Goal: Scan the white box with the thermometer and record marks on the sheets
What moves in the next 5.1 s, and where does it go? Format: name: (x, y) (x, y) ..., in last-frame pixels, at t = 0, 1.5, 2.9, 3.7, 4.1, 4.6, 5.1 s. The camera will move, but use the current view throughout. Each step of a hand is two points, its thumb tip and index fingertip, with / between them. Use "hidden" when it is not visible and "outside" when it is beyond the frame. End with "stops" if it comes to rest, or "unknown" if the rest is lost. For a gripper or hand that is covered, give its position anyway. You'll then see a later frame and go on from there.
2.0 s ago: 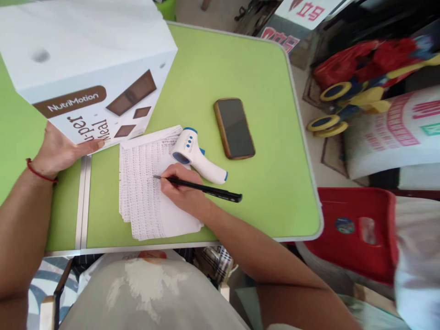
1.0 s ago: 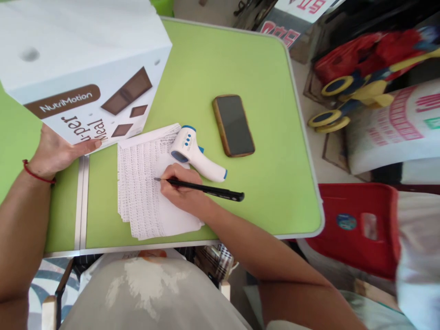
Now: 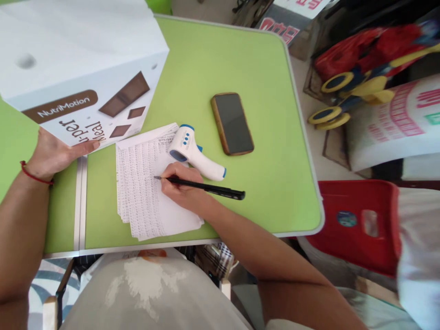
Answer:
right hand: (165, 180)/(167, 186) (163, 185)/(163, 190) (165, 184)/(167, 190) (167, 182)/(170, 188) (168, 184)/(171, 190) (168, 185)/(171, 190) (163, 189)/(164, 195)

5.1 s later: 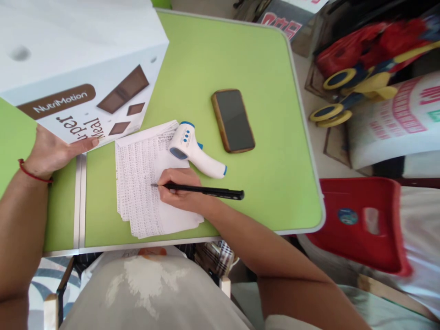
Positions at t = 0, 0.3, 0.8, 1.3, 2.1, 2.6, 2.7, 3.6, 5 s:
white NutriMotion box: (77, 71) (77, 71) (77, 70) (77, 70) (77, 69) (76, 68) (76, 69) (108, 109) (114, 114)
black pen: (199, 190) (200, 189) (200, 189) (201, 188) (203, 186) (208, 187) (200, 195) (181, 226) (181, 226)
white and blue infrared thermometer: (194, 149) (194, 149) (194, 149) (194, 149) (194, 149) (194, 149) (194, 149) (196, 144) (149, 178)
left hand: (103, 146)/(84, 111) (104, 145)/(83, 112) (103, 145)/(83, 113) (103, 146)/(82, 112) (104, 147)/(83, 111) (103, 144)/(85, 109) (103, 144)/(84, 111) (104, 145)/(99, 122) (110, 148)/(104, 127)
right hand: (163, 187)/(163, 192) (164, 188)/(166, 194) (164, 186)/(165, 192) (164, 186)/(167, 193) (166, 185)/(169, 190) (167, 180)/(167, 185) (169, 174)/(163, 175) (183, 162)/(190, 145) (129, 198)/(137, 193)

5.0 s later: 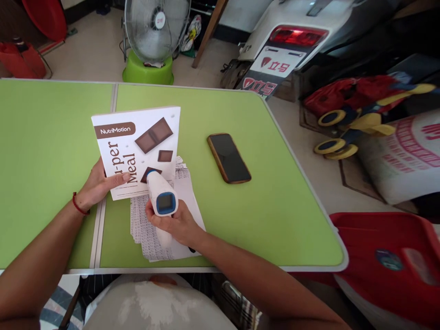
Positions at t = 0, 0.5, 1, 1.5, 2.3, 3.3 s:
white NutriMotion box: (137, 152) (138, 152) (137, 152) (138, 153) (137, 153) (102, 123)
white and blue infrared thermometer: (162, 202) (162, 202) (162, 202) (163, 203) (162, 203) (186, 173)
left hand: (133, 176)/(128, 160) (133, 178)/(128, 160) (132, 178)/(128, 161) (133, 179)/(130, 166) (133, 179)/(130, 167) (112, 160)/(90, 130)
right hand: (145, 218)/(151, 215) (145, 220)/(152, 217) (144, 219)/(151, 214) (145, 220)/(153, 217) (144, 220)/(151, 215) (183, 184)/(185, 171)

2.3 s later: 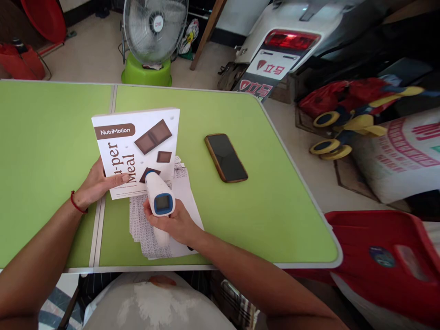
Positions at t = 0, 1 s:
white NutriMotion box: (136, 153) (101, 123)
white and blue infrared thermometer: (160, 202) (185, 172)
left hand: (132, 178)/(129, 166) (111, 159)/(89, 130)
right hand: (143, 219)/(149, 214) (181, 183)/(184, 171)

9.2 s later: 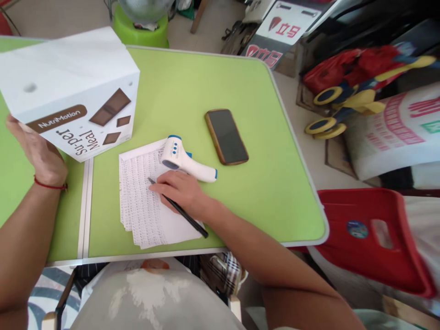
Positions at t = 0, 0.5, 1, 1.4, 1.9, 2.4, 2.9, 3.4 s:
white NutriMotion box: (74, 93) (73, 95) (101, 117) (122, 133) (129, 138) stops
black pen: (178, 207) (174, 233) stops
white and blue infrared thermometer: (186, 160) (176, 155) (187, 153) (163, 189) (159, 189) stops
left hand: (28, 119)/(28, 116) (93, 142)/(71, 121) unknown
right hand: (161, 189)/(151, 190) (178, 175)/(171, 157) (180, 170)/(185, 150) (153, 217)/(154, 203) (150, 217)/(148, 203) (147, 218)/(148, 207) (146, 222)/(147, 208) (149, 222)/(148, 210)

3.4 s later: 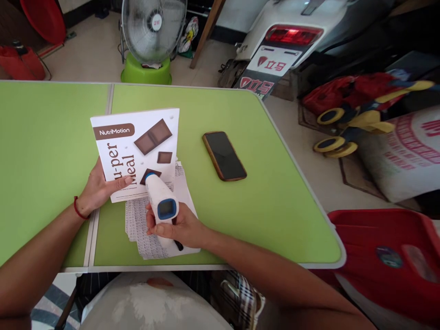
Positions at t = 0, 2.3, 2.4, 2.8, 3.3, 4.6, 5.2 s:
white NutriMotion box: (136, 153) (100, 123) stops
black pen: (177, 244) (177, 244) (177, 244) (178, 190) (196, 200) (192, 196) (192, 197)
white and blue infrared thermometer: (162, 202) (187, 171) stops
left hand: (135, 179)/(125, 162) (112, 160)/(69, 126) unknown
right hand: (153, 229)/(153, 220) (172, 194)/(172, 182) (166, 201)/(164, 188) (177, 191)/(169, 179) (165, 192)/(159, 188) (163, 192)/(158, 193) (165, 191)/(159, 192)

